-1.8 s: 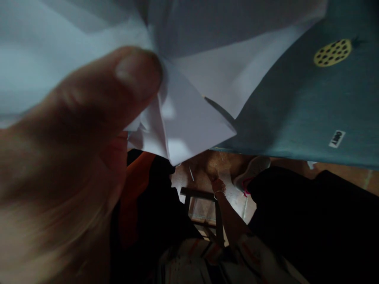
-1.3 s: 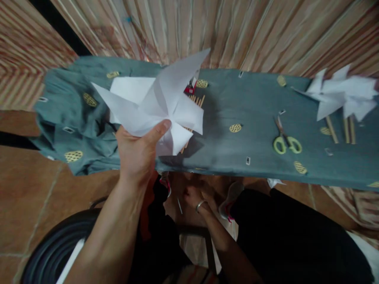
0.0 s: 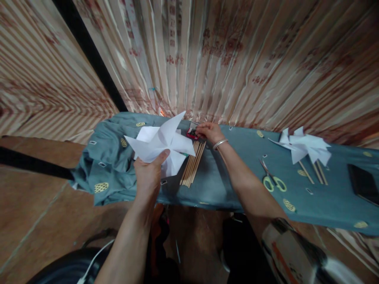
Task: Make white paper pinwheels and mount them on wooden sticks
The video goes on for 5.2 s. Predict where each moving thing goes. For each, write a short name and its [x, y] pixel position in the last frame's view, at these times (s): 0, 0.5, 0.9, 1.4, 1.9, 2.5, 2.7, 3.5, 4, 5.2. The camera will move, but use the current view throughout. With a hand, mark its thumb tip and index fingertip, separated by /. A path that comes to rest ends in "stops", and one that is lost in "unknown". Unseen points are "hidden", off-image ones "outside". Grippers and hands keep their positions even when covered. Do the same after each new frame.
white paper pinwheel: [165, 147] [197, 153] [222, 157] [230, 157] [239, 161] [239, 163] [239, 164] [238, 165] [237, 165] [234, 166]
small metal thumbtack: hidden [227, 152] [232, 170] [243, 168] [252, 169] [242, 168] [242, 168] [242, 169] [240, 168] [235, 170]
left hand: [170, 149]/[161, 144] [201, 154]/[192, 147] [224, 158]/[216, 151] [233, 159]/[226, 150] [240, 162]/[232, 151] [244, 166]/[234, 154] [245, 166]/[235, 154] [241, 168]/[234, 155] [241, 168]/[233, 156] [242, 171]/[231, 158]
right hand: [193, 128]/[198, 128] [231, 153]/[230, 151] [236, 169]/[236, 168] [247, 170]/[245, 168] [252, 171]/[251, 170] [243, 170]/[243, 170] [244, 171]/[244, 171] [242, 171]/[242, 171] [241, 170]/[241, 171] [239, 170]/[247, 152]

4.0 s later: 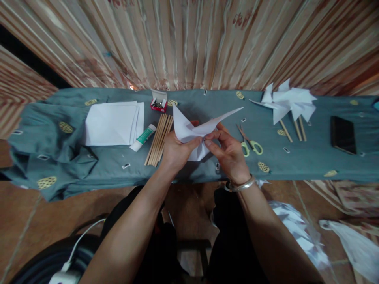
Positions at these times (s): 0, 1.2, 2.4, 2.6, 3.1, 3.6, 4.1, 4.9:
white paper pinwheel: [201, 135] [197, 137] [197, 144] stops
small metal thumbtack: [204, 139] [200, 141] [200, 146] stops
left hand: [204, 138]/[197, 126] [203, 141]/[195, 128] [201, 148]/[194, 135] stops
right hand: [204, 141]/[206, 142] [202, 141]/[214, 118] [199, 147]/[205, 129] [200, 147]/[205, 129] [200, 147]/[204, 131] [199, 147]/[204, 132] stops

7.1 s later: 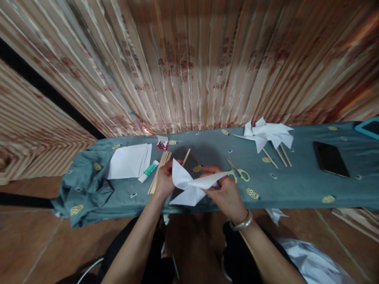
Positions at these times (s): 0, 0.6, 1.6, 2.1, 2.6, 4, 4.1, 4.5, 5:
white paper pinwheel: [192, 184] [197, 188] [195, 193] [195, 194] [195, 194] [197, 180] [198, 180] [200, 180] [196, 182]
wooden stick: [185, 160] [190, 170] [196, 182] [196, 182] [196, 183] hidden hidden hidden hidden
left hand: [188, 169]/[185, 166] [187, 179]/[189, 177] [187, 189]/[185, 189] [185, 190]/[185, 187] [185, 191]/[184, 188] [190, 188]/[192, 186] [191, 188]/[192, 187] [192, 191]/[193, 187] [192, 193]/[193, 187]
right hand: [198, 185]/[199, 171] [206, 188]/[207, 173] [205, 193]/[206, 178] [204, 193]/[204, 179] [205, 193]/[204, 177] [202, 179]/[204, 171] [203, 180]/[203, 173] [203, 180]/[202, 176] [200, 182]/[199, 178]

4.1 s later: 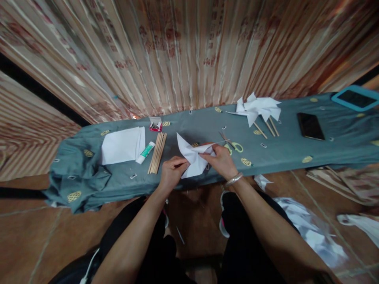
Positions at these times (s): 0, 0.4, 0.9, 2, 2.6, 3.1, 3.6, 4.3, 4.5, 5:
white paper pinwheel: [195, 155] [197, 155] [194, 157] [193, 158] [190, 160] [189, 160] stops
small metal thumbtack: [198, 154] [199, 153] [196, 155] [195, 156] [192, 160] [191, 161] [191, 162] [190, 161] [189, 162] hidden
right hand: [200, 154]/[199, 149] [200, 154]/[199, 151] [197, 156]/[196, 153] [196, 157]/[195, 154] [193, 160]/[191, 157] [192, 161]/[189, 158] [191, 162]/[189, 161] [191, 161]/[190, 160] [188, 162]/[188, 159] [187, 165]/[187, 161]

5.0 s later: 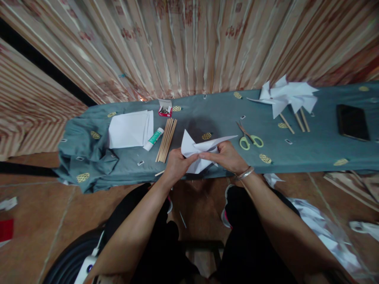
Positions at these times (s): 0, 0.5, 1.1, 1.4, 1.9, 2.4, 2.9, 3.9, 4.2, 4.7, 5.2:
white paper pinwheel: [199, 151] [200, 151] [202, 153] [203, 155] [203, 155] [203, 156] [204, 157] [202, 165] [202, 165] [201, 166] [203, 160]
left hand: [200, 155]/[199, 152] [204, 156]/[200, 153] [205, 157]/[201, 155] [207, 158]/[201, 157] [206, 159]/[201, 157] [207, 160]/[201, 158] [207, 161]/[203, 158] [207, 169]/[202, 167] [207, 169]/[202, 168] [206, 167]/[202, 166] [206, 165]/[203, 161]
right hand: [199, 156]/[198, 152] [199, 154]/[200, 151] [203, 155]/[201, 156] [204, 156]/[203, 159] [202, 157]/[205, 154] [203, 159]/[203, 160] [205, 159]/[202, 161] [202, 165]/[211, 176] [202, 165]/[211, 175] [203, 165]/[207, 172] [204, 161]/[204, 162]

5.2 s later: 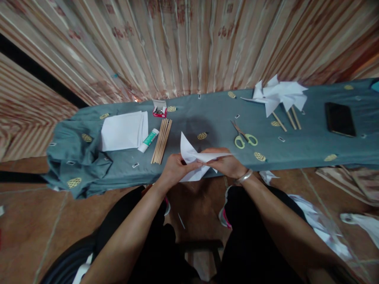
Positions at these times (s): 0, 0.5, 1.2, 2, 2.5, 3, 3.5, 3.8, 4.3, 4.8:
white paper pinwheel: [198, 160] [198, 153] [187, 137] [190, 139] [197, 144] [194, 145] [197, 150] stops
wooden stick: hidden hidden [184, 179] [192, 179] [198, 178] [200, 181] [201, 183] stops
small metal thumbtack: hidden [199, 153] [187, 137] [190, 138] [197, 144] [195, 145] hidden hidden hidden hidden
left hand: [202, 165]/[199, 161] [200, 159]/[197, 156] [190, 144]/[191, 145] [192, 148]/[194, 148] [201, 172]/[201, 172] [200, 171]/[202, 173] [203, 174]/[203, 176] [203, 173]/[204, 175] stops
right hand: [200, 161]/[200, 162] [201, 154]/[202, 155] [213, 146]/[212, 149] [186, 189]/[191, 197] [192, 187]/[196, 195] [198, 127]/[194, 127] [176, 131]/[177, 122] [172, 133]/[175, 124] [172, 134]/[174, 127] [173, 135]/[175, 127]

